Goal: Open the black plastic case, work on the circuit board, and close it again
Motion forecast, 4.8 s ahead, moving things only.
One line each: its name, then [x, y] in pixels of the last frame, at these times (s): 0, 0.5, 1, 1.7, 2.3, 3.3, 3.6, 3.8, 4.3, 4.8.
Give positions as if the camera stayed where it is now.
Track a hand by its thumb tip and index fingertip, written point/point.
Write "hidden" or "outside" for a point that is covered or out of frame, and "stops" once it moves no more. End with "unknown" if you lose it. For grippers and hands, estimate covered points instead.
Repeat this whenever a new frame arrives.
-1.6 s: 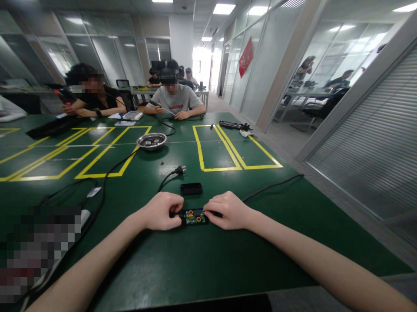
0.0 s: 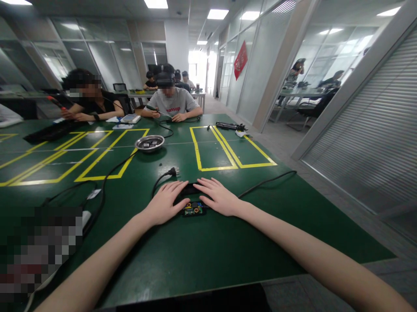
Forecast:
black plastic case lid: [190, 188] [190, 195] [192, 199] [195, 207] [194, 206] [193, 204] [191, 203] [193, 200] stops
black plastic case base: [194, 212] [194, 212] [194, 212] [195, 214] [195, 212] [193, 209] [191, 208] [194, 206] stops
left hand: [187, 199]/[189, 183] [187, 200]/[193, 192] [193, 223]/[196, 193] [190, 220]/[187, 208] [192, 215]/[190, 204] [196, 212]/[193, 202] [194, 208]/[191, 203] [195, 208]/[189, 199] [193, 205]/[189, 199] [194, 204]/[190, 201]
right hand: [199, 198]/[191, 187] [201, 199]/[200, 198] [206, 200]/[198, 195] [204, 217]/[198, 207] [202, 216]/[195, 206] [198, 211]/[190, 202] [201, 210]/[191, 208] [201, 207]/[192, 198] [198, 205]/[193, 195] [198, 208]/[188, 193]

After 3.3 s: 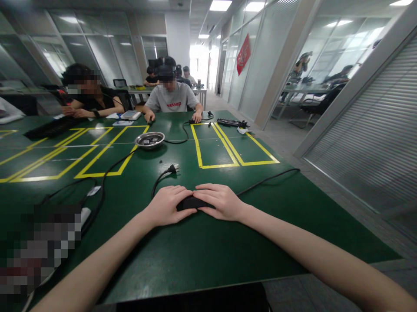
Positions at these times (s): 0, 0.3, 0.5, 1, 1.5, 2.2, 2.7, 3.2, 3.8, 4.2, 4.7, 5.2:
black plastic case lid: [193, 202] [191, 200] [193, 198] [194, 195] [193, 197] [202, 186] [260, 147] [250, 158] [256, 156] [259, 152] [262, 156] [261, 157]
black plastic case base: [193, 207] [192, 206] [194, 204] [195, 200] [194, 202] [202, 191] [259, 152] [249, 161] [255, 161] [256, 163] [256, 163] hidden
left hand: [196, 210]/[193, 199] [194, 206]/[192, 200] [195, 206]/[190, 197] [194, 202]/[189, 197] [195, 202]/[190, 198] [191, 195]/[195, 180] [196, 208]/[199, 192] stops
right hand: [199, 208]/[190, 199] [202, 207]/[191, 205] [201, 204]/[192, 195] [198, 203]/[193, 192] [198, 206]/[188, 191] [205, 195]/[195, 178] [255, 152]/[260, 141] [247, 161]/[249, 153] [252, 161]/[256, 155] [261, 154]/[260, 155] [256, 156]/[261, 154] [248, 159]/[257, 158]

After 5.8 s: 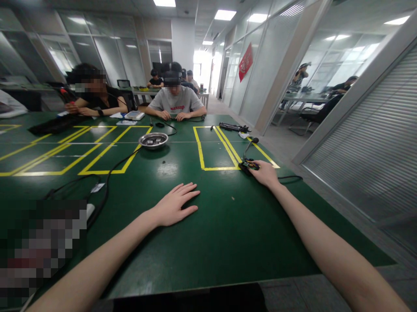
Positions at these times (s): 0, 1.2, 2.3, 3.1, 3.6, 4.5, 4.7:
green circuit board with power cord: [251, 165] [203, 201] [195, 201] [198, 214] [200, 208] [199, 204] [199, 204]
black plastic case lid: [244, 166] [195, 187] [194, 188] [194, 188] [194, 188] [198, 191] [198, 194]
black plastic case base: hidden [196, 225] [197, 218] [197, 218] [201, 211] stops
left hand: [197, 209]/[202, 194] [197, 223]/[202, 191] [184, 201]/[179, 202] [191, 217]/[184, 210] [193, 207]/[188, 209] [196, 215]/[202, 186] [196, 214]/[201, 188]
right hand: [247, 168]/[247, 164] [206, 201]/[207, 200] [205, 198]/[201, 191] [212, 212]/[213, 215] [208, 200]/[216, 207] [208, 196]/[201, 188] [208, 196]/[204, 193]

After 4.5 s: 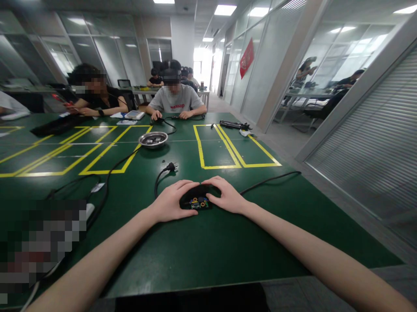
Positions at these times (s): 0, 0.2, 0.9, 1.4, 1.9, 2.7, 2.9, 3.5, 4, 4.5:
black plastic case lid: [197, 190] [198, 193] [200, 198] [198, 197] [199, 197] [198, 196] [198, 197] [199, 194] [257, 147] [269, 153]
black plastic case base: [200, 207] [200, 207] [200, 204] [198, 203] [199, 203] [199, 202] [199, 202] [200, 200] [255, 151] [268, 158]
left hand: [196, 214]/[201, 185] [195, 213]/[201, 187] [194, 211]/[193, 199] [197, 207]/[196, 195] [200, 206]/[197, 195] [197, 204]/[194, 194] [196, 204]/[192, 198] [195, 198]/[197, 189] [196, 207]/[201, 197] [197, 207]/[202, 197]
right hand: [208, 195]/[201, 187] [208, 195]/[204, 192] [207, 207]/[204, 202] [203, 202]/[197, 195] [203, 204]/[194, 193] [202, 204]/[197, 195] [201, 204]/[198, 195] [201, 206]/[189, 193] [254, 151]/[256, 142] [263, 157]/[270, 150]

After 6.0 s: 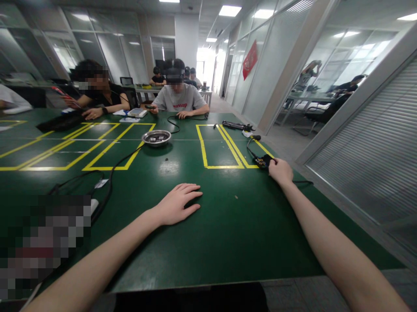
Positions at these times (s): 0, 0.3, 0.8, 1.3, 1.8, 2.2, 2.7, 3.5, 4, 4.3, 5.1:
green circuit board with power cord: [260, 163] [263, 161] [265, 160] [259, 163] [207, 206] [211, 197] [205, 199] [198, 203] [199, 201] [199, 201] [199, 196]
black plastic case lid: [268, 160] [269, 162] [259, 161] [251, 165] [193, 208] [199, 189] [198, 187] [196, 187] [197, 188] [197, 188] [199, 183]
black plastic case base: [262, 166] hidden hidden hidden [208, 227] [208, 227] [203, 222] [200, 218] [199, 218] [199, 218] [198, 211]
left hand: [199, 206]/[205, 196] [199, 206]/[204, 196] [199, 206]/[204, 196] [199, 206]/[204, 196] [206, 226]/[209, 199] [204, 223]/[205, 189] [198, 218]/[202, 196] [198, 215]/[202, 195] [193, 199]/[194, 194] [190, 200]/[188, 197] [189, 194]/[191, 195]
right hand: [270, 161]/[268, 161] [260, 162]/[268, 159] [258, 161]/[266, 159] [255, 166]/[256, 166] [207, 212]/[203, 207] [213, 199]/[219, 197] [212, 201]/[210, 196] [203, 207]/[201, 202] [201, 206]/[200, 202] [202, 208]/[199, 201] [202, 206]/[200, 196]

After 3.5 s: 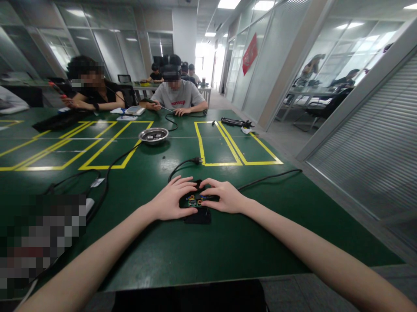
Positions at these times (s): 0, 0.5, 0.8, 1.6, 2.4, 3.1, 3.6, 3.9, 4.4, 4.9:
black plastic case base: [197, 216] [196, 216] [196, 216] [195, 209] [198, 210] [199, 203] stops
left hand: [196, 213]/[200, 193] [190, 197]/[192, 192] [187, 198]/[186, 195] [187, 192]/[189, 193] [182, 199]/[183, 203] [187, 199]/[186, 202] [187, 204]/[184, 206] [193, 206]/[185, 204] [195, 204]/[192, 191] [197, 207]/[200, 180]
right hand: [201, 205]/[199, 200] [199, 203]/[198, 199] [199, 205]/[196, 198] [200, 204]/[198, 194] [213, 194]/[224, 200] [211, 194]/[209, 199] [209, 195]/[217, 201] [208, 189]/[219, 198] [209, 186]/[205, 177] [207, 188]/[199, 179]

